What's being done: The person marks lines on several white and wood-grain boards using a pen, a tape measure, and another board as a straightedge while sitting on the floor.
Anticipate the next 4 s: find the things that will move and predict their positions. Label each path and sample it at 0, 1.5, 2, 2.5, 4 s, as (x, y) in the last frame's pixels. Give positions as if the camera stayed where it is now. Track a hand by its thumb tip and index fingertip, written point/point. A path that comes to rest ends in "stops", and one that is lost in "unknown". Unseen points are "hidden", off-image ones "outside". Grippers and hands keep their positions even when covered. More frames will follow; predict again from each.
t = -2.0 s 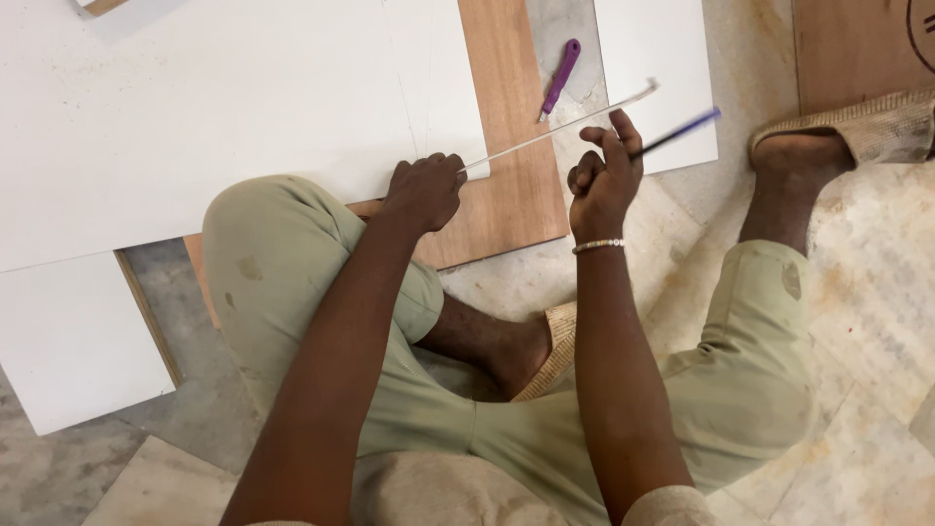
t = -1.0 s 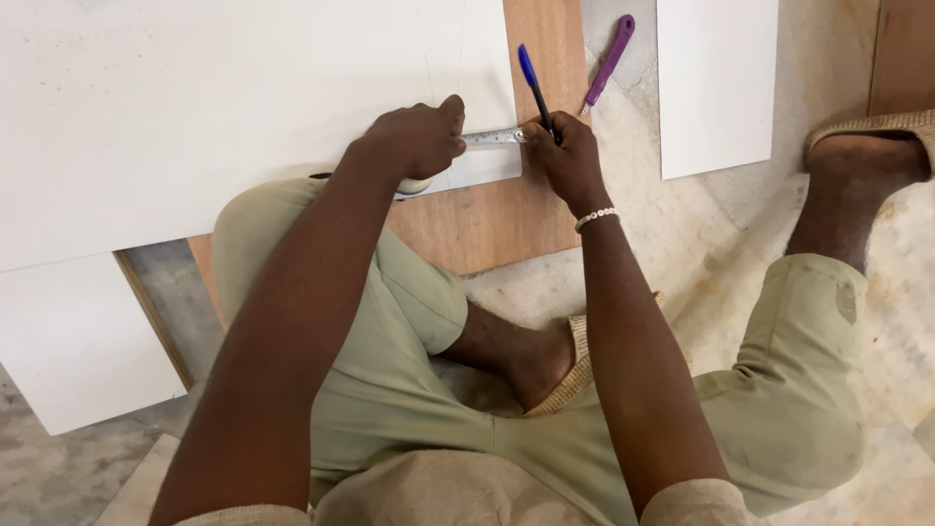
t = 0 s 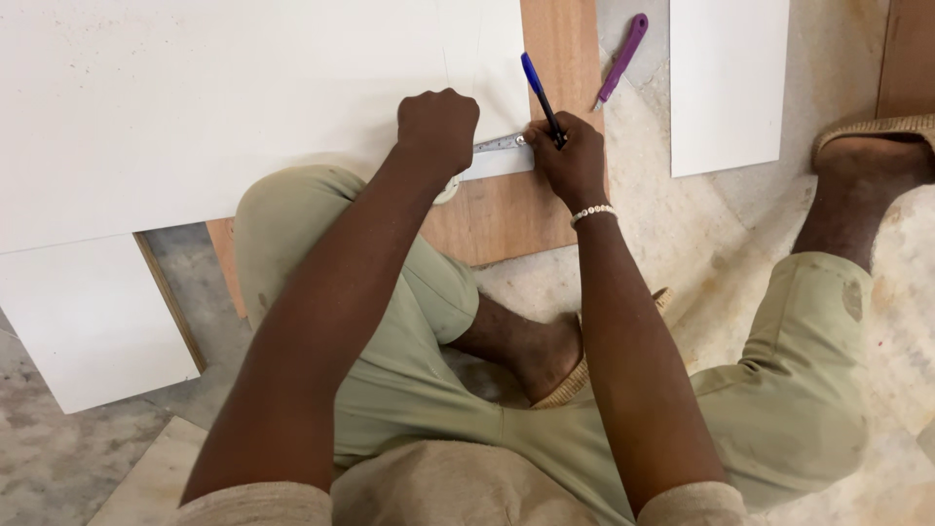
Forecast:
white tape measure: (449, 181) (431, 175) (435, 177) (427, 173) (428, 169)
black pen with blue cap: (544, 102) (572, 100) (585, 164) (560, 164) (527, 177)
left hand: (447, 142)/(455, 139) (430, 143)/(436, 134) (435, 143)/(437, 134) (435, 145)/(435, 128) (433, 135)/(432, 122)
right hand: (529, 132)/(535, 131) (533, 121)/(551, 140) (566, 133)/(529, 154) (543, 134)/(512, 152) (474, 161)/(481, 159)

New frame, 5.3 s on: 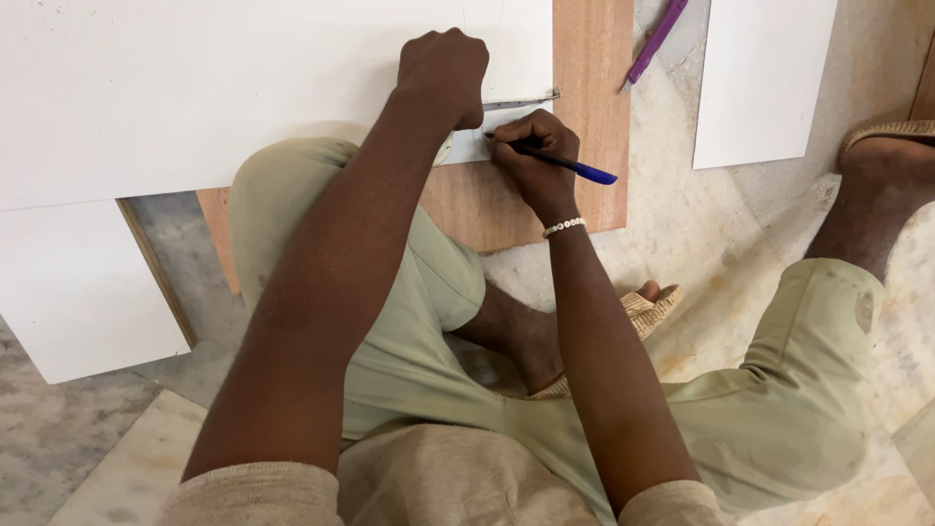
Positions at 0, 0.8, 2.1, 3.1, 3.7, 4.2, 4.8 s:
black pen with blue cap: (552, 158) (583, 119) (570, 93) (562, 166) (569, 163) (554, 165) (589, 106)
left hand: (454, 109)/(454, 98) (449, 113)/(452, 102) (450, 126)/(453, 110) (449, 123)/(452, 112) (446, 125)/(451, 116) (445, 126)/(451, 115) (449, 130)/(455, 123)
right hand: (496, 141)/(504, 139) (582, 113)/(580, 84) (551, 104)/(560, 105) (504, 144)/(519, 146) (509, 142)/(522, 141) (501, 141)/(514, 144) (574, 129)/(571, 108)

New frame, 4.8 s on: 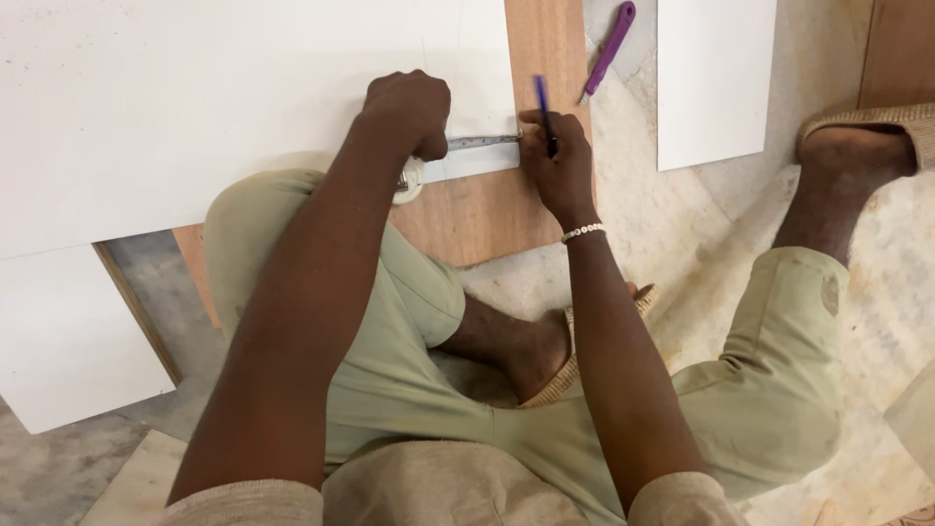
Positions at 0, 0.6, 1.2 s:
black pen with blue cap: (546, 117) (526, 99) (534, 97)
right hand: (534, 140)/(530, 119) (515, 129)/(519, 133) (513, 131)/(523, 136)

